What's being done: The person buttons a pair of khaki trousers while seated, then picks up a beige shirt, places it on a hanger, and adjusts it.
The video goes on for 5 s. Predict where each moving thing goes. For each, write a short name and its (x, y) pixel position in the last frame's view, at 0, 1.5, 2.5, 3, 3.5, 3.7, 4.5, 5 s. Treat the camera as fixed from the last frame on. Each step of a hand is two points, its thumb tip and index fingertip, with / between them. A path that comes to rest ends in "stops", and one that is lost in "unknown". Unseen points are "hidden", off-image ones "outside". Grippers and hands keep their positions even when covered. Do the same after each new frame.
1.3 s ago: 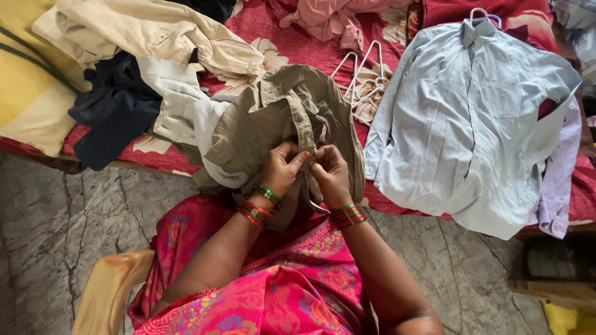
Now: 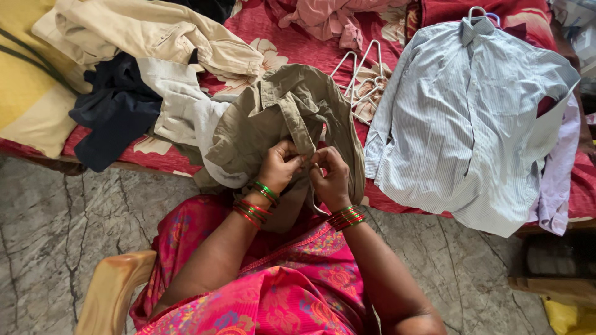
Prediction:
left hand: (304, 156)/(304, 152) (307, 155)/(306, 139) (289, 149)/(292, 148) (289, 150)/(291, 147) (288, 152)/(284, 146) (304, 156)/(301, 146) (312, 163)/(308, 157) (293, 156)/(300, 153)
right hand: (314, 166)/(315, 161) (323, 151)/(318, 146) (333, 143)/(332, 152) (318, 157)/(314, 156) (319, 157)/(317, 159) (316, 156)/(316, 160) (315, 161)/(311, 159) (316, 164)/(327, 127)

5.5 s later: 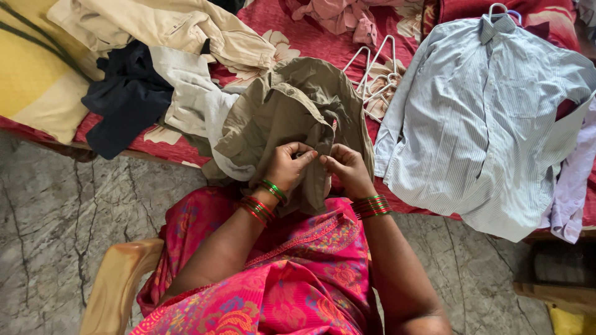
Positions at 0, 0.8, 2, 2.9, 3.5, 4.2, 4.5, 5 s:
right hand: (321, 157)/(322, 156) (322, 154)/(329, 153) (321, 158)/(322, 155) (316, 162)/(317, 161) (313, 163)/(318, 160) (312, 164)/(314, 159) (315, 160)/(314, 156) (312, 168)/(314, 157)

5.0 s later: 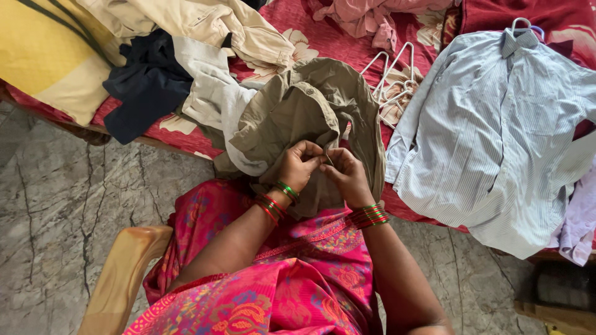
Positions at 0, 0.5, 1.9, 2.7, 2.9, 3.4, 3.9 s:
right hand: (323, 167)/(326, 156) (331, 160)/(330, 158) (335, 158)/(332, 158) (330, 161)/(329, 162) (331, 159)/(329, 162) (324, 161)/(329, 159) (326, 162)/(326, 151)

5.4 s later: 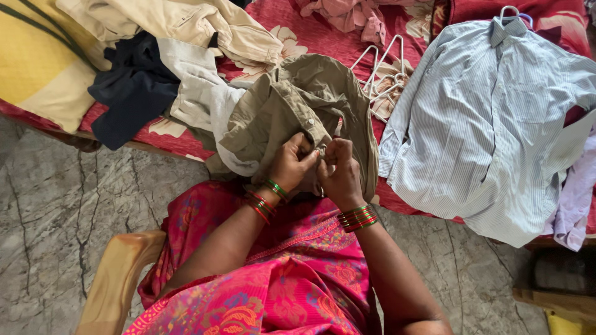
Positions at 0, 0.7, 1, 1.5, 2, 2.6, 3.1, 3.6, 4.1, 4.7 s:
olive-khaki buttoned garment: (300, 120) (301, 121) (301, 121) (300, 121) (302, 120) (301, 120) (299, 119) (301, 122) (299, 125) (318, 129)
left hand: (318, 152)/(310, 152) (320, 151)/(314, 150) (321, 151)/(316, 150) (320, 150)/(317, 146) (322, 149)/(318, 145) (319, 156)/(317, 140) (318, 155)/(317, 135) (322, 160)/(317, 145) (318, 153)/(312, 135) (286, 124)/(282, 110)
right hand: (322, 160)/(332, 146) (328, 159)/(337, 146) (328, 158)/(340, 144) (331, 154)/(330, 150) (327, 153)/(329, 147) (330, 157)/(338, 147) (328, 156)/(328, 151) (335, 150)/(329, 150) (327, 156)/(324, 153) (286, 146)/(286, 110)

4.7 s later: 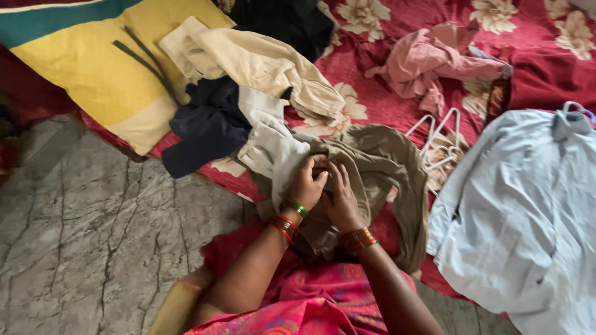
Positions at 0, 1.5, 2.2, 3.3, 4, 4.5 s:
olive-khaki buttoned garment: (359, 186) (403, 210) stops
beige trousers: (256, 63) (288, 95) (270, 101) (351, 150) (355, 227) (324, 203)
left hand: (326, 173)/(325, 159) (305, 128)/(316, 121) (292, 147)/(292, 133) (312, 149)/(333, 150) (292, 140)/(295, 132) (300, 154)/(303, 145)
right hand: (323, 195)/(331, 162) (336, 154)/(374, 129) (333, 188)/(362, 160) (401, 195)/(434, 194) (500, 241)/(511, 234) (395, 213)/(402, 190)

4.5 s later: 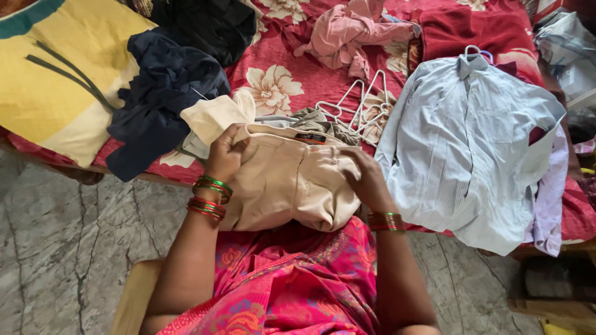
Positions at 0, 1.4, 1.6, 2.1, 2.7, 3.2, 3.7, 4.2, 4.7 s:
beige trousers: (279, 177) (276, 182) (277, 184) (288, 179) (288, 162) (294, 165) (302, 146) (333, 116) (274, 173)
left hand: (249, 139)/(249, 130) (293, 168)/(296, 141) (290, 166)/(299, 142) (270, 164)/(283, 157) (325, 124)/(317, 105) (337, 147)/(342, 120) (322, 172)/(322, 168) (269, 154)/(260, 130) (257, 224)/(256, 219)
right hand: (344, 172)/(344, 150) (296, 168)/(291, 156) (320, 176)/(312, 159) (357, 150)/(368, 134) (322, 135)/(333, 127) (341, 152)/(356, 106) (379, 126)/(399, 111) (458, 126)/(476, 122) (396, 135)/(399, 124)

